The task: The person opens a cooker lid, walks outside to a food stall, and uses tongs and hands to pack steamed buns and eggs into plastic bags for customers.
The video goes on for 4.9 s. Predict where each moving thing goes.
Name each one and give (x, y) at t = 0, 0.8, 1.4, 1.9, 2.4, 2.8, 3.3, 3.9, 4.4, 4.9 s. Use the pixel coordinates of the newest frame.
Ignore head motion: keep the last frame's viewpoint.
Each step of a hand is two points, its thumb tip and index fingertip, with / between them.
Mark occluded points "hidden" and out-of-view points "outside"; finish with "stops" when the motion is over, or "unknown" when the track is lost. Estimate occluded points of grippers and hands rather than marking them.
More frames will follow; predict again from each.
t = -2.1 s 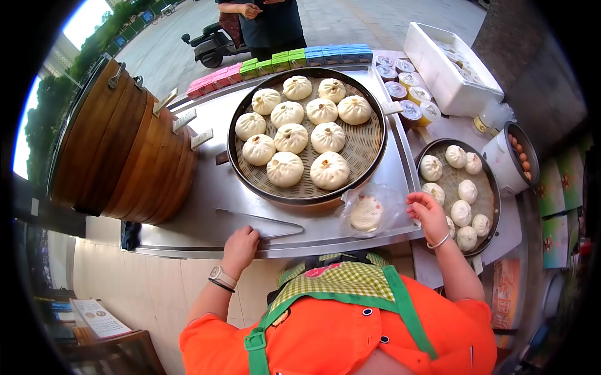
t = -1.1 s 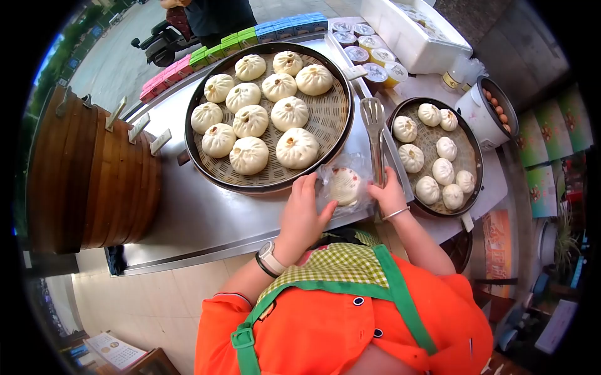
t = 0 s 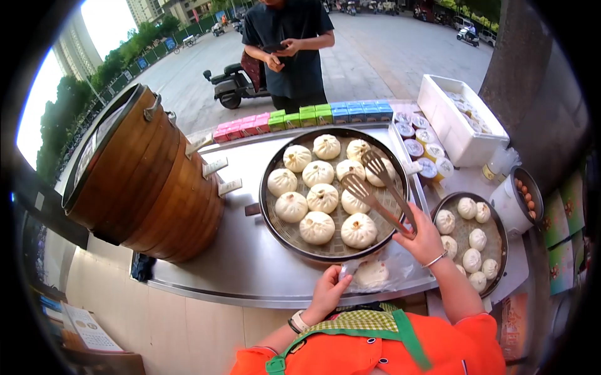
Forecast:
metal tongs: (383, 195) (388, 223) (381, 231) (374, 240) (380, 241) (386, 240) (387, 240) (396, 234) (405, 231) (434, 204)
plastic bag with a bun inside: (373, 272) (371, 273) (362, 272) (364, 274) (371, 274) (375, 274) (377, 275) (379, 277) (382, 277) (392, 273)
left hand: (351, 279)/(349, 276) (354, 278)/(354, 275) (349, 275)/(351, 271) (350, 276)/(353, 272) (355, 276)/(358, 272) (359, 277)/(361, 272) unknown
right hand: (397, 239)/(413, 205) (395, 266)/(410, 236) (391, 268)/(403, 238) (388, 275)/(398, 243) (393, 280)/(404, 249) (395, 283)/(409, 252) (397, 284)/(410, 253) (409, 280)/(416, 250) (413, 276)/(421, 246) (428, 254)/(439, 227)

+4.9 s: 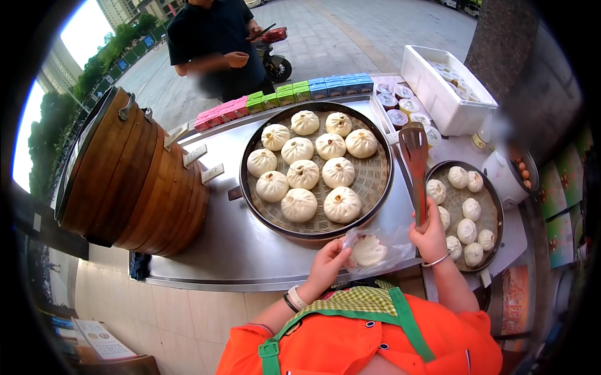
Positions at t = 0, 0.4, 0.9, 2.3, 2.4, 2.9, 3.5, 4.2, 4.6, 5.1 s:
metal tongs: (418, 173) (422, 168) (346, 209) (307, 207) (310, 207) (308, 207) (306, 211) (302, 188) (307, 181) (305, 180)
plastic bag with a bun inside: (371, 250) (379, 235) (369, 239) (357, 238) (357, 239) (357, 240) (357, 240) (351, 240) (353, 240) (351, 235)
left hand: (349, 250)/(351, 249) (357, 250)/(355, 248) (352, 252)/(355, 252) (341, 253)/(339, 256) (340, 254)/(339, 256) (339, 254)/(339, 256) (340, 255)/(340, 257) (333, 257)/(334, 258) stops
right hand: (413, 227)/(423, 198) (418, 215)/(434, 186) (376, 235)/(375, 196) (348, 220)/(327, 192) (345, 220)/(326, 190) (341, 224)/(333, 195) (346, 223)/(329, 194) (335, 209)/(327, 176) (339, 196)/(332, 167) (336, 198)/(333, 170)

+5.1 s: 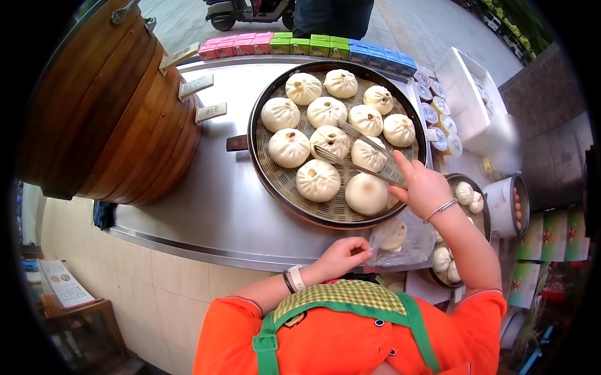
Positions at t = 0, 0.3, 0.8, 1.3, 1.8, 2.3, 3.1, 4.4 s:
metal tongs: (362, 155) (374, 155) (408, 171) (387, 178) (385, 182) (368, 151) (359, 163) (372, 133)
plastic bag with a bun inside: (395, 237) (399, 234) (400, 235) (403, 222) (406, 230) (401, 224) stops
left hand: (370, 254)/(369, 254) (378, 249)/(378, 242) (383, 253)/(385, 246) (413, 233)/(414, 231) (404, 242)/(403, 241) (368, 209)/(371, 217) (364, 224)/(369, 224) (362, 227)/(365, 225)
right hand: (396, 191)/(401, 156) (417, 190)/(426, 153) (441, 212)/(459, 183) (469, 228)/(481, 208) (456, 205)/(471, 172) (392, 114)/(396, 86) (381, 119)/(379, 88) (389, 108)/(391, 106)

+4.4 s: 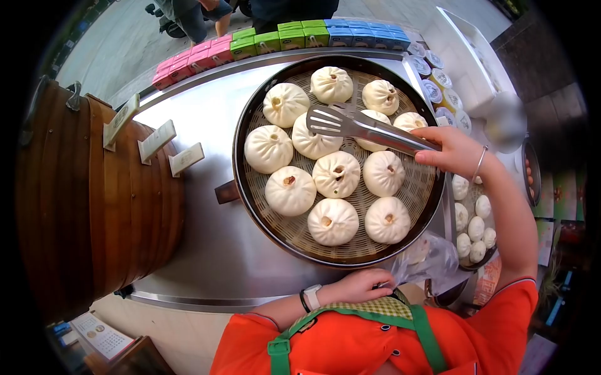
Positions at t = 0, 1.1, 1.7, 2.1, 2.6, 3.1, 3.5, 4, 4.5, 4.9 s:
metal tongs: (371, 128) (508, 226) (480, 240) (391, 245) (328, 246) (286, 242) stops
plastic bag with a bun inside: (423, 258) (444, 255) (226, 80) (232, 76) stops
left hand: (390, 293)/(393, 288) (504, 315)/(509, 305) (198, 66)/(200, 60) (249, 118)/(249, 98) (304, 366)/(305, 357) (308, 362)/(310, 357) (257, 309)/(262, 307) (240, 298)/(241, 296) (237, 329)/(240, 323) (215, 348)/(218, 343)
right hand: (418, 161)/(413, 143) (510, 314)/(521, 293) (477, 307)/(487, 290) (450, 320)/(461, 291) (430, 323)/(434, 299) (397, 329)/(388, 326) (356, 338)/(352, 329) (331, 342)/(326, 335) (309, 357)/(298, 352) (272, 363)/(256, 357)

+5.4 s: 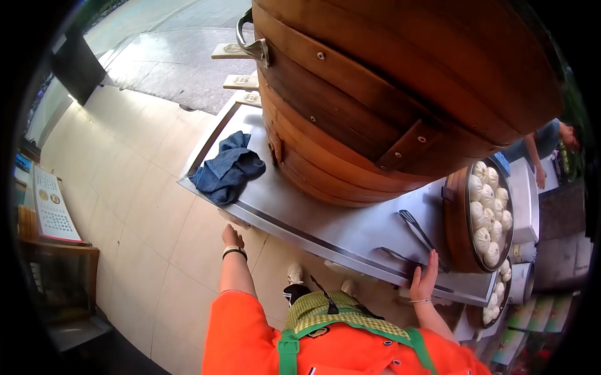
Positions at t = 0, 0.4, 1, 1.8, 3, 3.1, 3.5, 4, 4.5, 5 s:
clear plastic bag: hidden (229, 211) (222, 217) (222, 238) (486, 323) (493, 324) (501, 319) (521, 314) stops
left hand: (231, 224)/(233, 225) (225, 218)/(228, 219) (218, 218)/(220, 225) (212, 239)/(213, 244) (480, 339)/(482, 335) (486, 341)/(486, 337) (507, 317)/(504, 318) (530, 311)/(526, 311) (519, 329)/(519, 329) (524, 321)/(526, 321)
right hand: (419, 269)/(433, 253) (407, 270)/(419, 257) (406, 276)/(416, 263) (408, 279)/(418, 266) (480, 338)/(480, 338) (485, 342)/(486, 342) (502, 317)/(502, 317) (520, 317)/(512, 321) (517, 318)/(516, 312) (513, 313)/(513, 313)

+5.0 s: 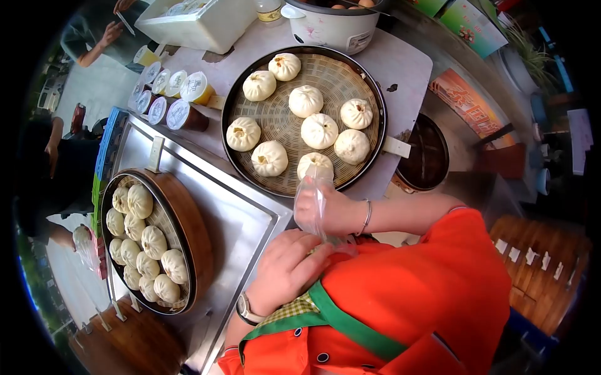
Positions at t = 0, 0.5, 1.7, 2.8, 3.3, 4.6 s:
clear plastic bag: (316, 204) (349, 164) (219, 194) (123, 166) hidden hidden
small steamed bun: (351, 146) (350, 153) (252, 158) (135, 147) hidden hidden
left hand: (322, 260)/(327, 247) (270, 273)/(264, 262) (209, 256)/(194, 252) (192, 319)/(184, 310) outside outside/(227, 374)
right hand: (310, 215)/(309, 213) (336, 174)/(334, 142) (204, 179)/(204, 165) (124, 167)/(115, 147) (144, 153)/(139, 143) (268, 365)/(268, 361)

